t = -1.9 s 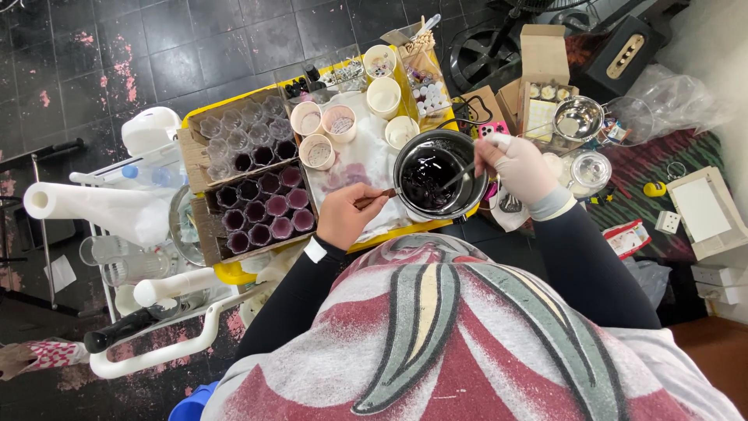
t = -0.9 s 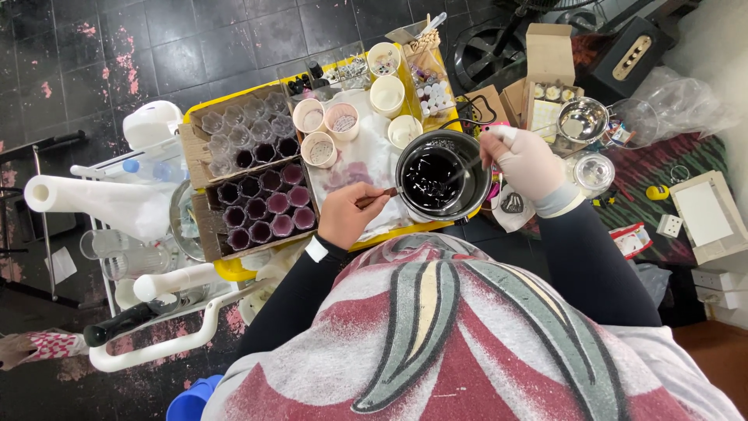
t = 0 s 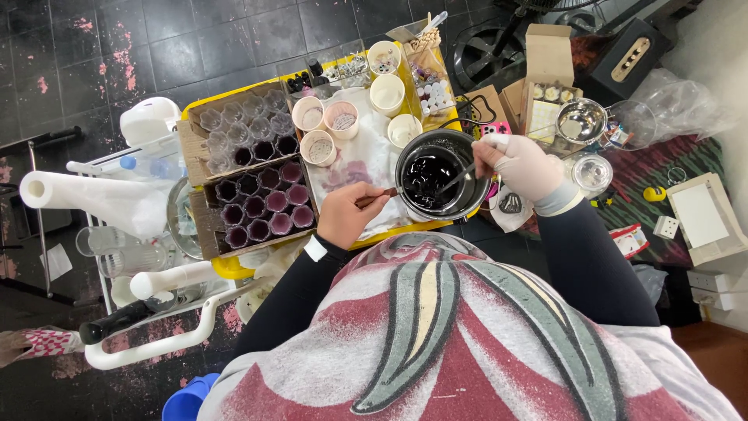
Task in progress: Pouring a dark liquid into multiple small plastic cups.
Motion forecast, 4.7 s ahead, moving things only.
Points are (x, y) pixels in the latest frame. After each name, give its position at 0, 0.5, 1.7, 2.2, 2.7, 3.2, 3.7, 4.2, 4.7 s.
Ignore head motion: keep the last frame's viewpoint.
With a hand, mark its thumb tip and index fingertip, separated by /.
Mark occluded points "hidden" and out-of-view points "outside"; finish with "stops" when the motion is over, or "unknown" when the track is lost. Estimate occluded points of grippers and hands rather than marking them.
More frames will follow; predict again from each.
long metal stirring spoon: (459, 178) (460, 160) (455, 170) (463, 165) (458, 177) (460, 158) (463, 175) (458, 156) (467, 170)
right hand: (477, 146)/(479, 168) (485, 133)/(480, 153) (473, 147)/(476, 169) (487, 133)/(483, 154) (479, 145)/(479, 168) (485, 133)/(482, 154) (481, 143)/(482, 166) (484, 133)/(477, 152) (490, 136)/(485, 157)

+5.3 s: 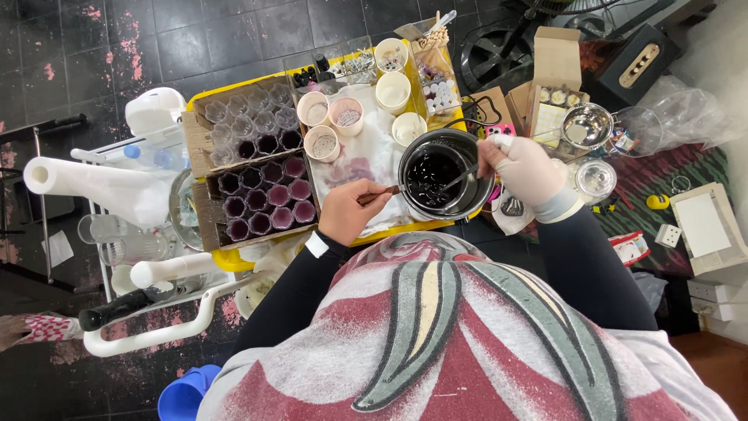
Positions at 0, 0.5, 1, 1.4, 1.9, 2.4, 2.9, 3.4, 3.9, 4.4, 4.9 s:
long metal stirring spoon: (463, 177) (464, 162) (460, 179) (466, 174) (455, 172) (469, 170) (456, 170) (472, 168) (456, 163) (463, 176) (445, 173)
right hand: (481, 146)/(483, 170) (482, 139)/(481, 163) (476, 153)/(478, 176) (483, 144)/(488, 171) (479, 149)/(479, 171) (493, 136)/(488, 158) (479, 147)/(478, 166) (492, 133)/(491, 156) (475, 144)/(475, 163) (476, 143)/(483, 171) (449, 170)/(450, 173)

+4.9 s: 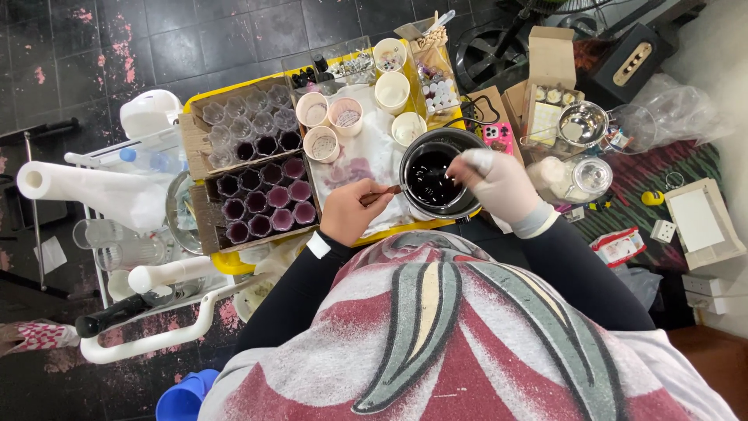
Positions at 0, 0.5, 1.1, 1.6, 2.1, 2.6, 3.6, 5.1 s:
long metal stirring spoon: (448, 173) (441, 172) (461, 180) (451, 185) (465, 175) (464, 177) (488, 163) (456, 157)
left hand: (388, 198)/(384, 191) (384, 198)/(380, 191) (378, 195)/(376, 187) (373, 196)/(373, 188) (373, 198)/(372, 190) (374, 197)/(373, 189) (383, 192)/(380, 185) (384, 198)/(377, 182)
right hand: (452, 170)/(452, 173) (453, 176)/(456, 176) (497, 174)/(488, 185) (490, 174)/(482, 191) (513, 152)/(502, 173) (511, 152)/(502, 169) (557, 142)/(540, 160) (493, 135)/(490, 142)

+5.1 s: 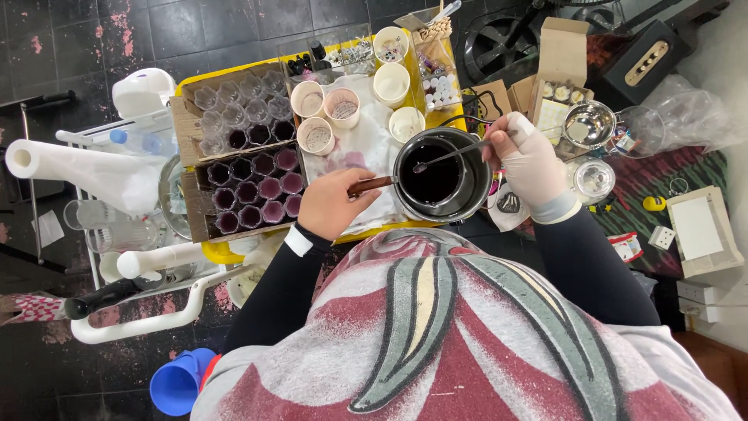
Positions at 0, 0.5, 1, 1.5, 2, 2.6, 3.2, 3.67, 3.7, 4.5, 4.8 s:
long metal stirring spoon: (453, 153) (436, 155) (452, 144) (453, 143) (448, 148) (446, 160) (449, 158) (455, 156) stops
left hand: (378, 193)/(371, 176) (423, 159)/(422, 139) (446, 153)/(442, 146) (441, 159)/(436, 156) (433, 166)/(427, 162) (419, 154)/(415, 157) (406, 133)/(419, 158) (410, 136)/(418, 158) (411, 136)/(418, 158) (427, 182)/(419, 118) (426, 180)/(432, 129)
right hand: (492, 132)/(489, 139) (459, 127)/(461, 130) (452, 127)/(458, 131) (458, 122)/(464, 127) (460, 121)/(467, 127) (477, 134)/(478, 140) (488, 158)/(489, 157) (495, 151)/(499, 152) (496, 151)/(499, 153) (507, 145)/(500, 151) (498, 145)/(492, 156)

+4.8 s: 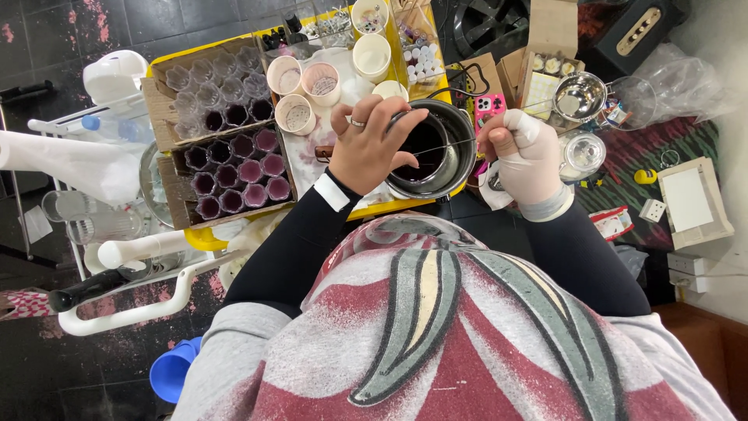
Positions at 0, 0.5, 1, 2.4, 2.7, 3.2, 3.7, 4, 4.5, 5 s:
long metal stirring spoon: (448, 145) (450, 141) (448, 144) (419, 148) (425, 147) (432, 147) (430, 139) (447, 177) (452, 163) (449, 138)
left hand: (416, 166)/(421, 113) (416, 152)/(420, 116) (367, 122)/(390, 115) (274, 227)/(269, 232) (275, 219)/(272, 222) (282, 220)/(282, 218) (288, 211)/(285, 210) (341, 169)/(324, 141) (358, 167)/(352, 153) (357, 170)/(350, 159)
right hand: (489, 127)/(483, 139) (507, 113)/(495, 127) (497, 119)/(489, 133) (437, 144)/(451, 149) (444, 141)/(455, 148) (451, 144)/(461, 151) (454, 144)/(459, 145) (458, 173)/(463, 175) (464, 165)/(470, 169) (480, 138)/(480, 146)

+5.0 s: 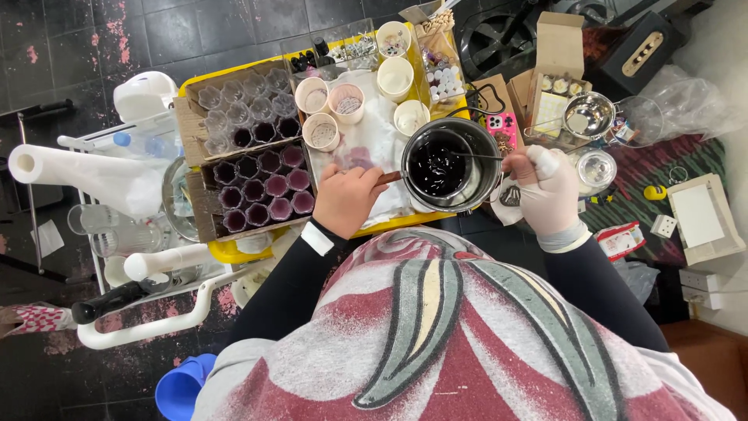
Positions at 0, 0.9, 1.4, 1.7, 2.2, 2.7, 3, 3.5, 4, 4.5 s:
long metal stirring spoon: (477, 156) (469, 144) (469, 162) (462, 145) (469, 156) (471, 165) (454, 158) (436, 182) (435, 177) (436, 169)
right hand: (508, 156)/(508, 163) (507, 155)/(501, 159) (513, 140)/(502, 156) (492, 147)/(485, 154) (532, 130)/(516, 148) (483, 163)/(492, 169) (481, 149)/(474, 161) (452, 212)/(451, 205) (450, 209)/(450, 202) (452, 199)/(448, 193)

